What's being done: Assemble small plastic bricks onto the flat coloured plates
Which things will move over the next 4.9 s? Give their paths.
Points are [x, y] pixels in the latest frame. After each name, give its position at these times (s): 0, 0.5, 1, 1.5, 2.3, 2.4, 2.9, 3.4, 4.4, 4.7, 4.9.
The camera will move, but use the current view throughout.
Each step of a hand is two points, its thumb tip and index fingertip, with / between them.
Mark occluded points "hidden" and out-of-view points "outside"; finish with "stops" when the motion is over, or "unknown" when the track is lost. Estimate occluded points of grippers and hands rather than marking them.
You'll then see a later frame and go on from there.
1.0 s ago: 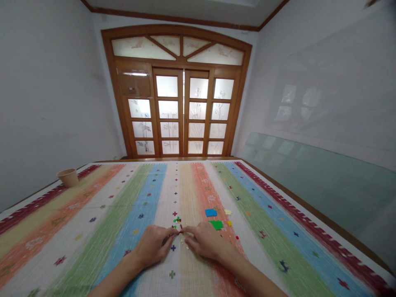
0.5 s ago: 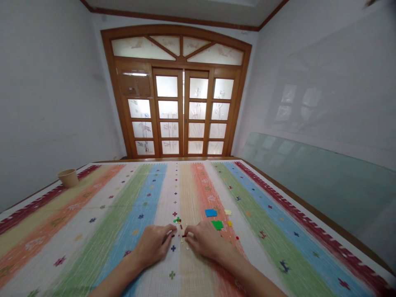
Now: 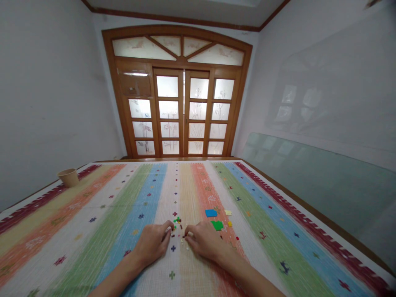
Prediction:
small dark brown brick: [184, 237] [184, 237] [186, 224] [188, 219] [191, 215] [195, 211] [199, 207] [198, 209] [208, 229] [214, 239] [219, 245]
right hand: [187, 237]/[186, 237] [188, 236]/[186, 237] [189, 225]/[187, 224] [193, 220]/[189, 220] [192, 217]/[192, 219] [195, 212]/[195, 215] [200, 208]/[203, 214] [199, 211]/[202, 215] [209, 231]/[210, 233] [216, 242]/[214, 241] [220, 244]/[217, 246]

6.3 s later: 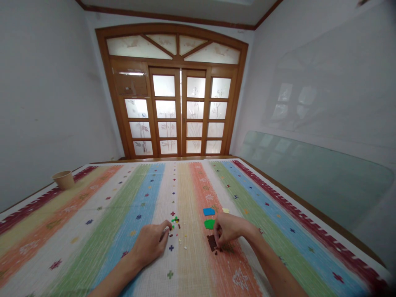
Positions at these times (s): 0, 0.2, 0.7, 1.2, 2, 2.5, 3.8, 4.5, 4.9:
small dark brown brick: [179, 226] [179, 226] [179, 226] [179, 226] [179, 226] [179, 227] [185, 232] stops
right hand: [220, 247]/[216, 247] [220, 247]/[217, 247] [218, 244]/[214, 244] [206, 233]/[202, 232] [185, 235]/[180, 231] [185, 235]/[180, 231] [187, 230]/[187, 232] [185, 233]/[184, 235] [185, 236]/[183, 237]

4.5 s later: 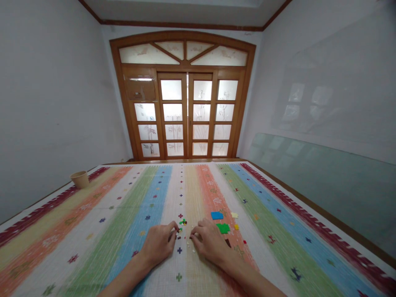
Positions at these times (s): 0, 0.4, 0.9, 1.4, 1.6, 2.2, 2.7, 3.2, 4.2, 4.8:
small dark brown brick: [191, 237] [191, 238] [191, 238] [189, 232] [190, 228] [200, 219] [202, 218] [202, 219] [212, 226] [219, 237]
right hand: [193, 236]/[192, 238] [193, 240]/[191, 240] [194, 239]/[191, 239] [193, 235]/[189, 234] [190, 230]/[189, 231] [201, 221]/[203, 224] [204, 221]/[205, 222] [204, 220]/[204, 222] [212, 226]/[211, 228] [222, 239]/[220, 239]

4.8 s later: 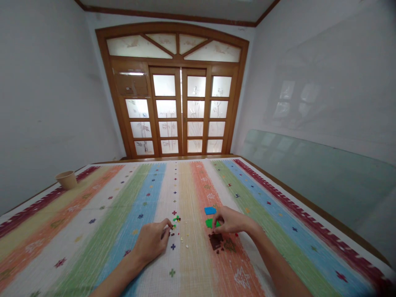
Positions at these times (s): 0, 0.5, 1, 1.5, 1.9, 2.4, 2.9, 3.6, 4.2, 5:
small dark brown brick: [213, 231] [221, 238] [223, 243] [224, 245] [223, 245] [224, 245] hidden hidden hidden hidden
right hand: [216, 233]/[214, 233] [226, 236]/[221, 238] [227, 241]/[222, 244] [228, 243]/[223, 246] [228, 242]/[223, 245] [228, 241]/[224, 244] [228, 240]/[224, 241] [228, 236]/[222, 235] [228, 235]/[219, 234] [223, 231]/[215, 230]

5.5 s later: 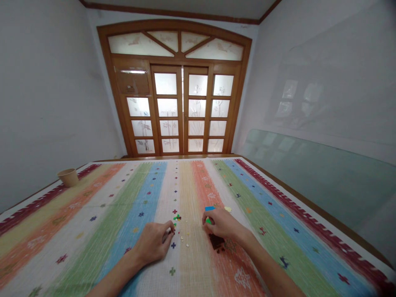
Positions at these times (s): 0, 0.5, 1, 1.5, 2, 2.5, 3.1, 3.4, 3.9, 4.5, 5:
small dark brown brick: [173, 233] [173, 233] [173, 233] [175, 232] [180, 234] [183, 236] [185, 227] [186, 224] [187, 223] [191, 218] [194, 214]
left hand: [171, 234]/[173, 234] [171, 236]/[173, 234] [171, 235]/[173, 235] [173, 232]/[175, 232] [176, 235]/[179, 233] [180, 237]/[180, 236] [172, 231]/[174, 230] stops
right hand: [209, 226]/[204, 225] [205, 229]/[199, 228] [200, 229]/[195, 228] [192, 231]/[190, 227] [187, 236]/[184, 233] [186, 238]/[183, 237] [188, 228]/[186, 229] [190, 225]/[188, 226] [189, 224]/[188, 225] [191, 219]/[192, 222] [194, 215]/[196, 219]

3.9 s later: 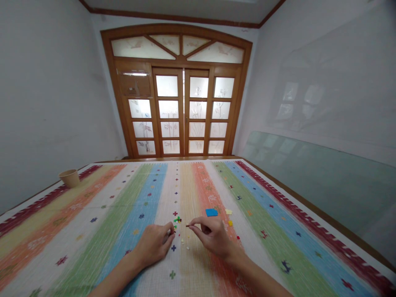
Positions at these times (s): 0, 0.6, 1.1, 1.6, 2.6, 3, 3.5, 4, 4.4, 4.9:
small dark brown brick: [187, 225] [192, 220] [194, 217] [196, 214] [201, 227] [204, 239] [218, 249] [223, 249] stops
right hand: [190, 226]/[188, 228] [191, 221]/[192, 225] [195, 218]/[196, 221] [197, 216]/[199, 219] [200, 229]/[205, 229] [206, 241]/[207, 239] [220, 248]/[217, 249] [227, 246]/[224, 246] [229, 245]/[227, 246] [229, 244]/[228, 246]

